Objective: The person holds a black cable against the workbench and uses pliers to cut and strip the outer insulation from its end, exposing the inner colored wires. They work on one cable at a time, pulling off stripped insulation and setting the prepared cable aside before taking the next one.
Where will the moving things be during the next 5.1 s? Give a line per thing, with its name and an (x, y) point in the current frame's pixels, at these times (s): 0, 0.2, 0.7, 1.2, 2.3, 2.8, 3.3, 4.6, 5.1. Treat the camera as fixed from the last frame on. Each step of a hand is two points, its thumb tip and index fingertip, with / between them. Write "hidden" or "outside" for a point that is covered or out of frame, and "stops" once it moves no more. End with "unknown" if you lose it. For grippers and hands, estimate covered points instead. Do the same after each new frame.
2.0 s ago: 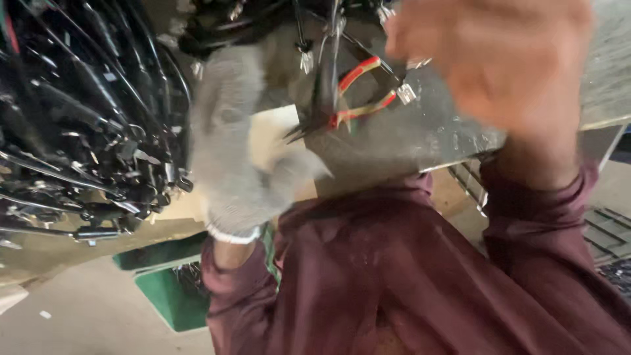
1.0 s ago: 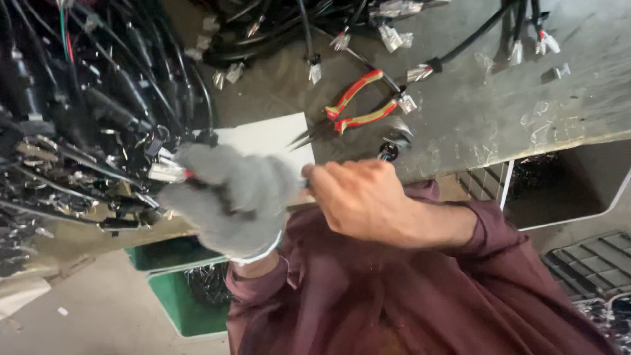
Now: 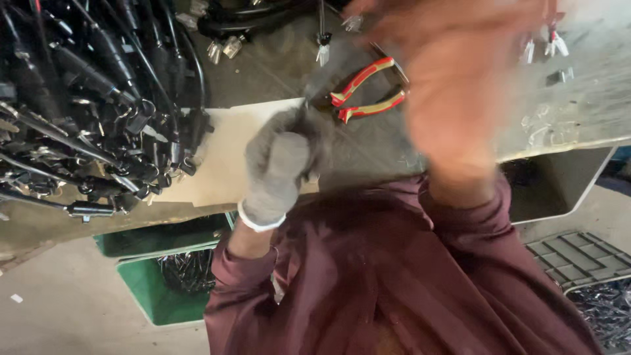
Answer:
black cable with lock switch: (320, 84) (242, 122) (224, 191) (219, 253) (227, 216) (226, 171) (207, 159) (229, 149) (234, 229)
left hand: (298, 142)/(314, 126) (301, 140)/(296, 121) (315, 165)/(287, 144) (324, 181)/(308, 161) (321, 172)/(313, 155) (303, 163)/(290, 148) (213, 183)/(217, 145) (295, 192)/(303, 171) (325, 191)/(294, 168)
right hand: (439, 61)/(408, 70) (336, 135)/(324, 127) (332, 157)/(318, 127) (327, 153)/(318, 124) (329, 164)/(318, 133) (328, 153)/(319, 136) (322, 175)/(325, 149) (338, 172)/(317, 145) (332, 177)/(322, 157)

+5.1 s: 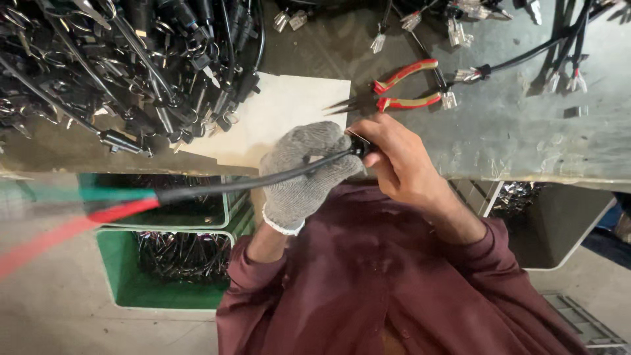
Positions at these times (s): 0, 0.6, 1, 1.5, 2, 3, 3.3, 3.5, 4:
red and yellow needle-nose pliers: (388, 95) (388, 95) (388, 95) (388, 95) (388, 95) (384, 112) (372, 121) (375, 122) (379, 135)
black cable with lock switch: (261, 181) (284, 83) (327, 70) (281, 102) (324, 39) (406, 58) (406, 78) (396, 66) (398, 85)
left hand: (355, 164)/(333, 134) (359, 130)/(354, 107) (367, 146)/(377, 116) (373, 157)/(380, 144) (337, 111)/(347, 99) (328, 110)/(330, 77) (323, 122)/(330, 96) (355, 153)/(336, 92) (351, 152)/(322, 109)
right hand: (363, 153)/(360, 130) (376, 133)/(373, 104) (372, 141)/(360, 136) (374, 170)/(360, 167) (359, 152)/(379, 83) (356, 109)/(369, 88) (345, 122)/(378, 110) (357, 128)/(370, 106) (358, 135)/(379, 115)

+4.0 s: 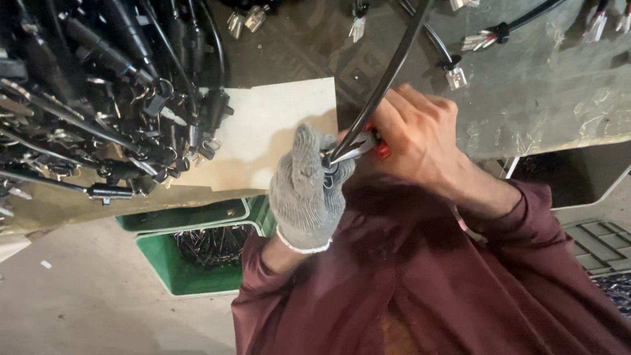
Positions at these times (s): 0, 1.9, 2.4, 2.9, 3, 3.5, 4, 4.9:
red and yellow needle-nose pliers: (375, 144) (379, 81) stops
black cable with lock switch: hidden hidden hidden hidden outside (342, 167) (275, 146) (290, 73)
left hand: (347, 161)/(304, 127) (290, 147)/(243, 103) (346, 169)/(335, 140) (417, 155)/(403, 115) (449, 164)/(437, 102) (371, 127)/(376, 99) (338, 146)/(343, 141) (323, 142)/(332, 112)

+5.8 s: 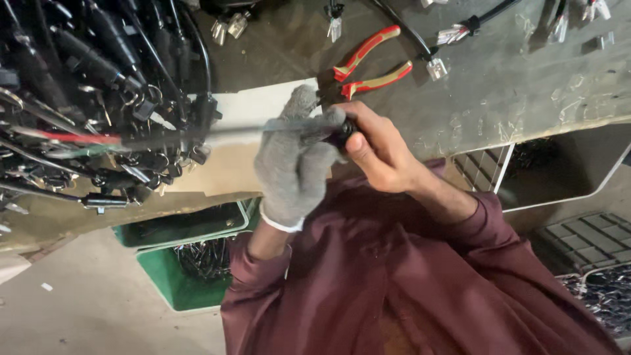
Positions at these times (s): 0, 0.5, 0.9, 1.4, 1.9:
red and yellow needle-nose pliers: (351, 80) (351, 80) (351, 80) (348, 83) (365, 118)
black cable with lock switch: (242, 131) (257, 106) (303, 95) (271, 59) (380, 70)
left hand: (328, 138)/(326, 113) (351, 151)/(352, 117) (366, 149)/(368, 135) (294, 132)/(307, 111) (306, 160)/(315, 100)
right hand: (348, 141)/(332, 120) (346, 143)/(349, 149) (368, 151)/(340, 133) (350, 116)/(364, 58) (348, 130)/(352, 105)

